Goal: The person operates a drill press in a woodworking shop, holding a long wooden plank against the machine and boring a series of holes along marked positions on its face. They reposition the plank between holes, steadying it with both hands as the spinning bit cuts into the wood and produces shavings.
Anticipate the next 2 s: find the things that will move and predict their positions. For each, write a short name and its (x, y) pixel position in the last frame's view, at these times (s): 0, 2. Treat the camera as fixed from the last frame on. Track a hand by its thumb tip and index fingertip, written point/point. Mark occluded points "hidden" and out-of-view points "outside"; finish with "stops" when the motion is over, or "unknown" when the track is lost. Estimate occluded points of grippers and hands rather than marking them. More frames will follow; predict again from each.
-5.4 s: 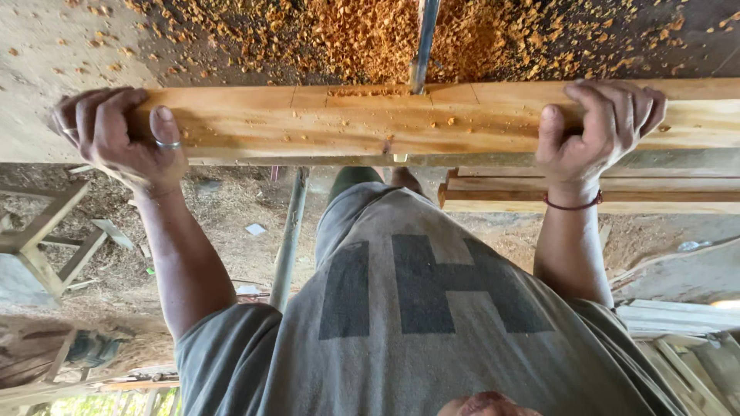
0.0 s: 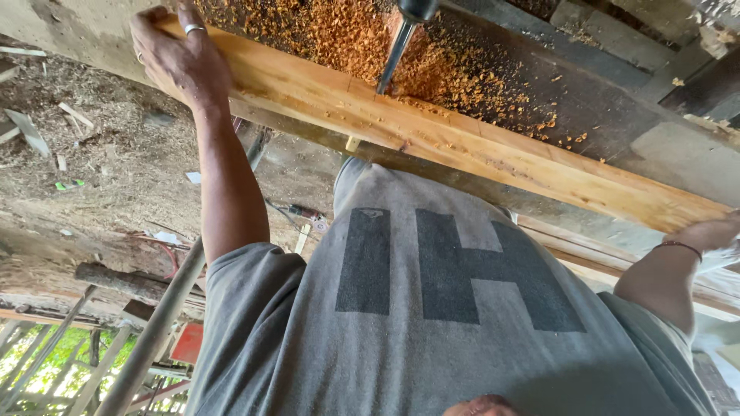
long wooden plank: (428, 132) (401, 132)
left hand: (178, 2)/(165, 13) outside
right hand: outside (701, 198)/(732, 215)

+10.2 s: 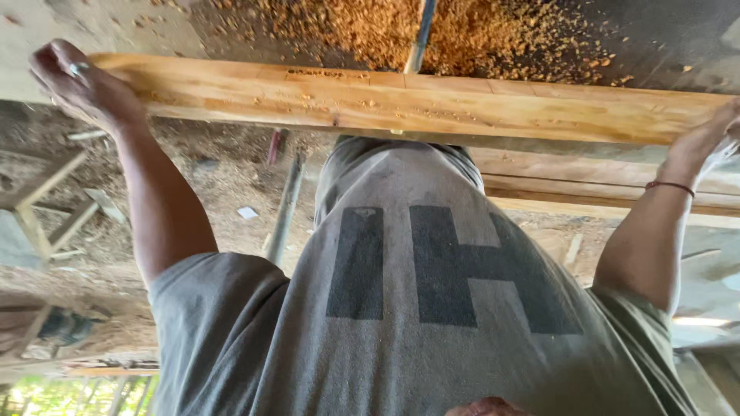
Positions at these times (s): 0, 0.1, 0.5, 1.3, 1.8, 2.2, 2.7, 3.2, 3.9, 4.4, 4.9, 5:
long wooden plank: (399, 102) (395, 102) (396, 105) (390, 102) (388, 101) (388, 100) (387, 92) (388, 80) (384, 107) (382, 104) stops
left hand: (51, 35)/(53, 37) (123, 45)/(106, 32) (268, 80)/(255, 68) (267, 77)/(251, 64) (266, 76)/(250, 64) (265, 74)/(250, 60) (261, 66)/(245, 51) (257, 44)/(238, 31) (261, 84)/(246, 70) (261, 78)/(244, 65) stops

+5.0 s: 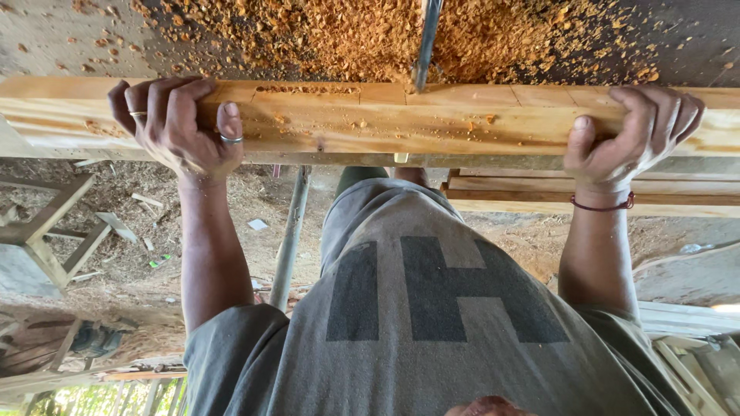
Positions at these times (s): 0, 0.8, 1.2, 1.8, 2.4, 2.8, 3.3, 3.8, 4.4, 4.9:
long wooden plank: (375, 118) (377, 104) (375, 95) (374, 125) (377, 107) (371, 122) (368, 124) (368, 122) (366, 119) (365, 114)
left hand: (225, 105)/(207, 91) (219, 82)/(201, 67) (215, 77)/(198, 58) (227, 114)/(211, 99) (219, 90)/(205, 82) (223, 115)/(208, 108) (222, 116)/(206, 101) (219, 115)/(204, 100) (217, 108)/(201, 93) (210, 102)/(194, 85)
right hand: (590, 115)/(612, 95) (595, 106)/(618, 87) (595, 98)/(623, 80) (578, 117)/(603, 98) (593, 98)/(616, 78) (575, 113)/(602, 95) (577, 110)/(604, 93) (581, 112)/(604, 91) stops

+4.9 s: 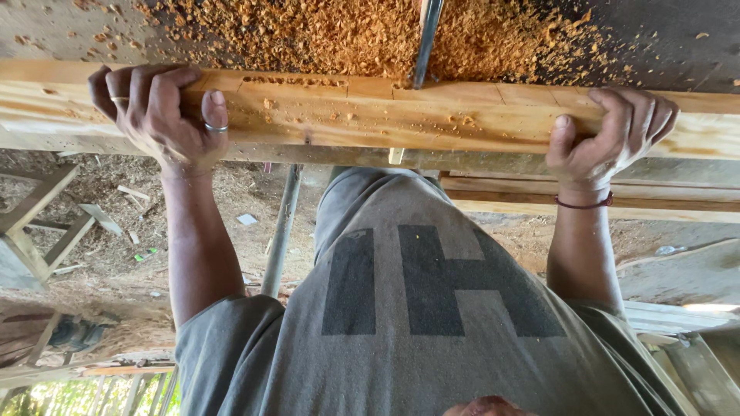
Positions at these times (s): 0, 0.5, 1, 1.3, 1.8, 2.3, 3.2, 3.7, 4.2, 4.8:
long wooden plank: (362, 112) (363, 98) (359, 128) (357, 130) (354, 128) (356, 126) (357, 106) (355, 139) stops
left hand: (211, 95)/(194, 78) (206, 73)/(186, 57) (215, 116)/(197, 100) (213, 117)/(195, 100) (209, 115)/(192, 98) (210, 109)/(191, 93) (199, 84)/(182, 67) (213, 128)/(197, 110) (207, 127)/(189, 110) (206, 124)/(187, 107)
right hand: (568, 115)/(590, 96) (573, 106)/(596, 89) (553, 126)/(576, 110) (552, 128)/(576, 111) (556, 130)/(578, 109) (560, 127)/(582, 109) (567, 114)/(591, 96) (551, 138)/(573, 119) stops

